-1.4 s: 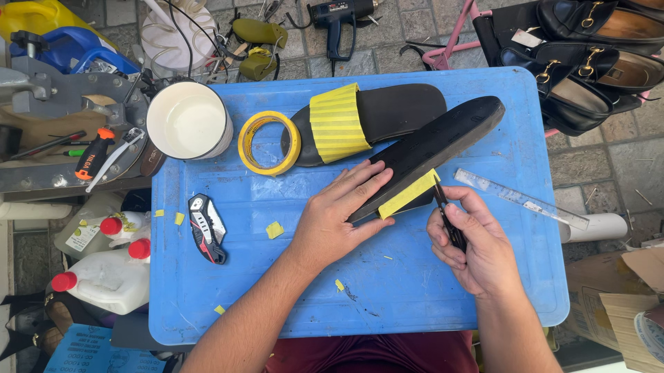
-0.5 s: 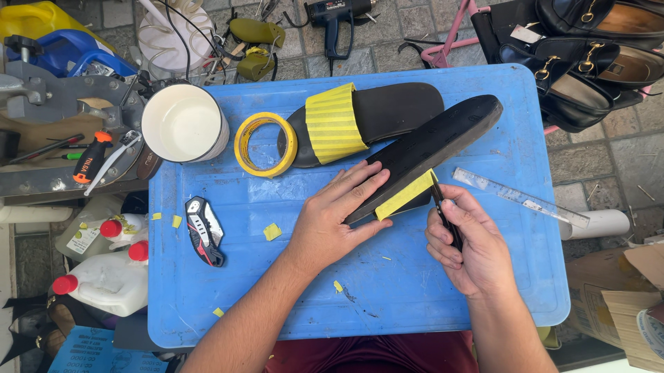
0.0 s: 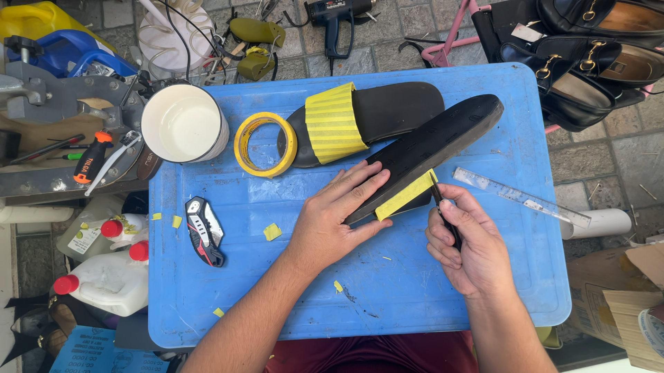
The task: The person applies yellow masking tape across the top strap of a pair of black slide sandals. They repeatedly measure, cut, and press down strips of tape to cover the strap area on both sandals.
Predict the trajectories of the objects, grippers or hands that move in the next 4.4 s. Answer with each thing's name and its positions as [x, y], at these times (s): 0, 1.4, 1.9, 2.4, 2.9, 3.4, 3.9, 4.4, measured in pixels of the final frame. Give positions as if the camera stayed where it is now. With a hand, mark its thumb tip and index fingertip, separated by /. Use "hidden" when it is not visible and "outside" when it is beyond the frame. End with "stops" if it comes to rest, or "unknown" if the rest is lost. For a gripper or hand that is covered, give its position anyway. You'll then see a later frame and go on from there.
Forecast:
black slide sandal with yellow tape: [422, 157] [422, 159] [422, 161] [433, 156] [435, 160] [428, 173] [428, 176] [427, 179]
black thread snips: [444, 213] [446, 212] [444, 208] [446, 208] [446, 198] [450, 197] [449, 195] [457, 199]
left hand: [391, 227]/[388, 172] [390, 228]/[387, 173] [392, 233]/[387, 172] [424, 181]/[428, 165] [438, 170]/[433, 165] [438, 167]/[433, 166] [440, 167]/[433, 166] [441, 163]/[434, 162]
right hand: [449, 203]/[434, 190] [449, 204]/[437, 188] [443, 206]/[438, 188] [448, 203]/[441, 186] [446, 204]/[443, 184] [443, 205]/[445, 182] [443, 202]/[444, 179] [456, 209]/[451, 190]

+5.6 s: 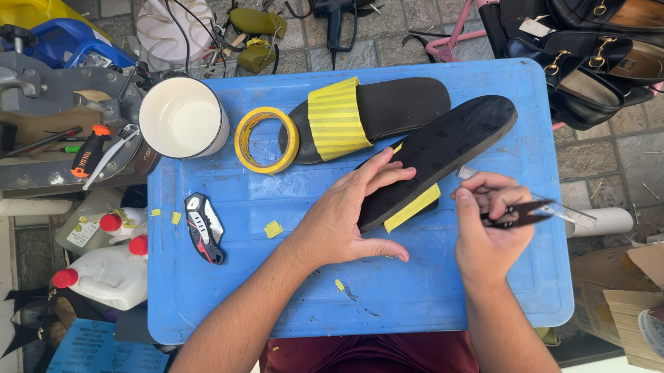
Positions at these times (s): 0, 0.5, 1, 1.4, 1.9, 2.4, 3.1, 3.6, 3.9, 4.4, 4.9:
black slide sandal with yellow tape: [436, 161] [438, 162] [433, 165] [432, 165] [430, 165] [420, 160] stops
black thread snips: [513, 216] [486, 224] [492, 209] [496, 209] [483, 203] [437, 246] [401, 239] stops
small yellow tape scrap: [397, 149] [399, 148] [378, 126] [372, 123] hidden hidden hidden hidden hidden hidden hidden
left hand: [407, 265]/[389, 148] [406, 268]/[391, 149] [392, 251]/[366, 129] [390, 248]/[358, 123] [398, 249]/[356, 128] [367, 212]/[374, 196] [367, 217]/[375, 206] stops
right hand: [463, 191]/[493, 208] [439, 194]/[467, 215] [444, 193]/[469, 210] [444, 195]/[476, 206] [448, 198]/[464, 200] [443, 242]/[441, 225] [413, 230]/[408, 231] [408, 228]/[405, 225] stops

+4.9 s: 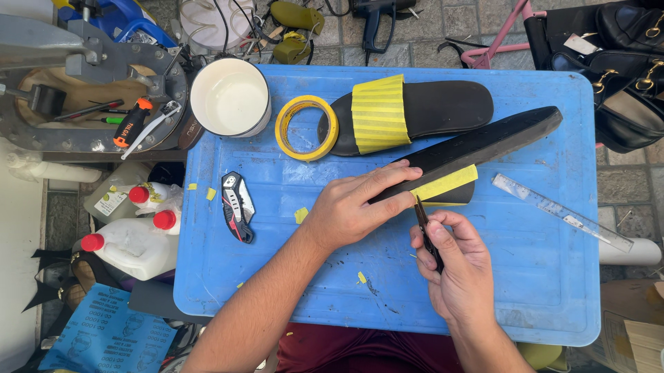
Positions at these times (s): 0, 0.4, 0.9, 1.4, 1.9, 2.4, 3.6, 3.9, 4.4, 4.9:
black thread snips: [427, 233] [429, 230] [430, 228] [470, 217] [485, 214] [491, 220] [467, 231] [468, 231] [468, 229] [483, 230]
small yellow tape scrap: hidden hidden hidden [416, 207] [395, 199] [406, 224] hidden hidden hidden hidden
left hand: [402, 206]/[410, 198] [401, 206]/[411, 196] [404, 207]/[411, 198] [409, 207]/[403, 199] [392, 201]/[400, 201] [418, 230]/[412, 205] [419, 228]/[426, 193] stops
right hand: [438, 225]/[431, 220] [439, 222]/[430, 217] [441, 220]/[433, 215] [449, 217]/[466, 198] [448, 205]/[469, 201] [451, 213]/[483, 206] [445, 211]/[458, 212] [446, 211]/[459, 213] [449, 212]/[462, 207] [465, 234]/[481, 211]

